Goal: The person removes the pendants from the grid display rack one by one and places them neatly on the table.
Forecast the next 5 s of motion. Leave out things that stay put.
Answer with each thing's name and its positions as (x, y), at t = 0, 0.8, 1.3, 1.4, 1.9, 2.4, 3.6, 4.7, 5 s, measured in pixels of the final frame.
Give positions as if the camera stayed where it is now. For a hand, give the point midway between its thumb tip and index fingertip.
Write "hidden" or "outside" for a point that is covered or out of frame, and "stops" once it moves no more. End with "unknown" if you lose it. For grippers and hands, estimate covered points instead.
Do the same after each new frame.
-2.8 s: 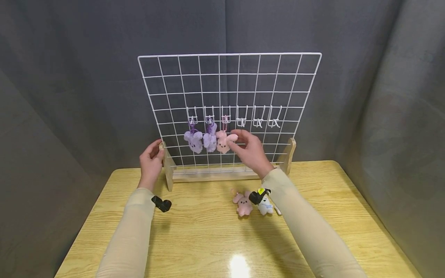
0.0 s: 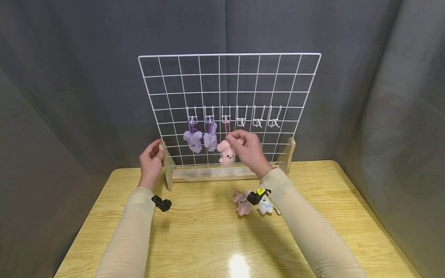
pink plush bunny pendant: (227, 154) (225, 157) (225, 165) (225, 167) (223, 179) (221, 190) (222, 208) stops
right hand: (227, 138) (225, 141) (223, 148) (223, 150) (220, 161) (219, 173) (219, 190) (219, 190) (220, 185)

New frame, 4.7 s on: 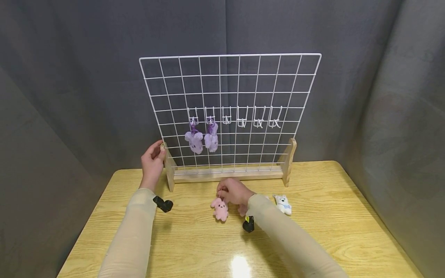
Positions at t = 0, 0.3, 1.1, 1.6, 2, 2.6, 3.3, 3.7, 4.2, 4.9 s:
purple plush bunny pendant: (211, 140) (211, 140) (211, 140) (211, 140) (211, 140) (210, 143) (210, 142) (210, 145) (211, 147) (212, 151)
right hand: (220, 190) (221, 186) (222, 159) (220, 143) (218, 134) (215, 134) (213, 132) (211, 134) stops

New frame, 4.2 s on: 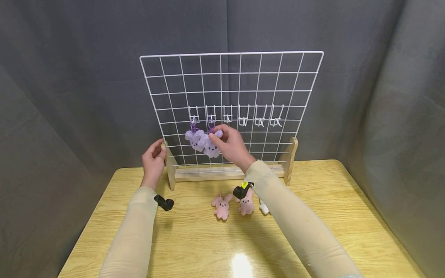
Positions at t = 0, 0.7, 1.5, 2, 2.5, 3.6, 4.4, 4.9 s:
purple plush bunny pendant: (212, 146) (213, 150) (211, 150) (210, 151) (205, 168) (200, 200) (201, 213) (200, 211)
right hand: (212, 135) (212, 135) (213, 135) (211, 139) (206, 153) (200, 184) (201, 198) (201, 197)

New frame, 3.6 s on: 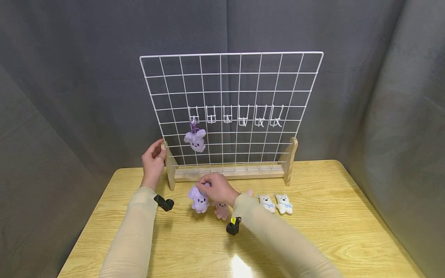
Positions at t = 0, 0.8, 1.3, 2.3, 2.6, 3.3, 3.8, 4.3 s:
purple plush bunny pendant: (200, 200) (201, 213) stops
right hand: (200, 184) (201, 198) (201, 197) (203, 196) (204, 191) (209, 160) (208, 140) (202, 133)

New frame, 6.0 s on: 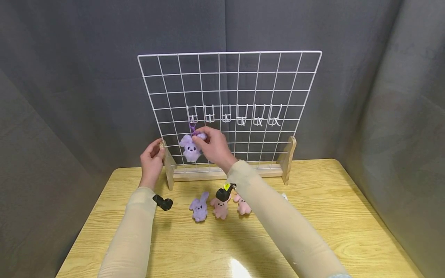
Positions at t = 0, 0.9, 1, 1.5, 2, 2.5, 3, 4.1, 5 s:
purple plush bunny pendant: (191, 149) (183, 158) (182, 160) (180, 169) (182, 176) (181, 191) (180, 203) (177, 209) (179, 208)
right hand: (196, 136) (189, 144) (189, 146) (189, 157) (191, 166) (188, 179) (185, 190) stops

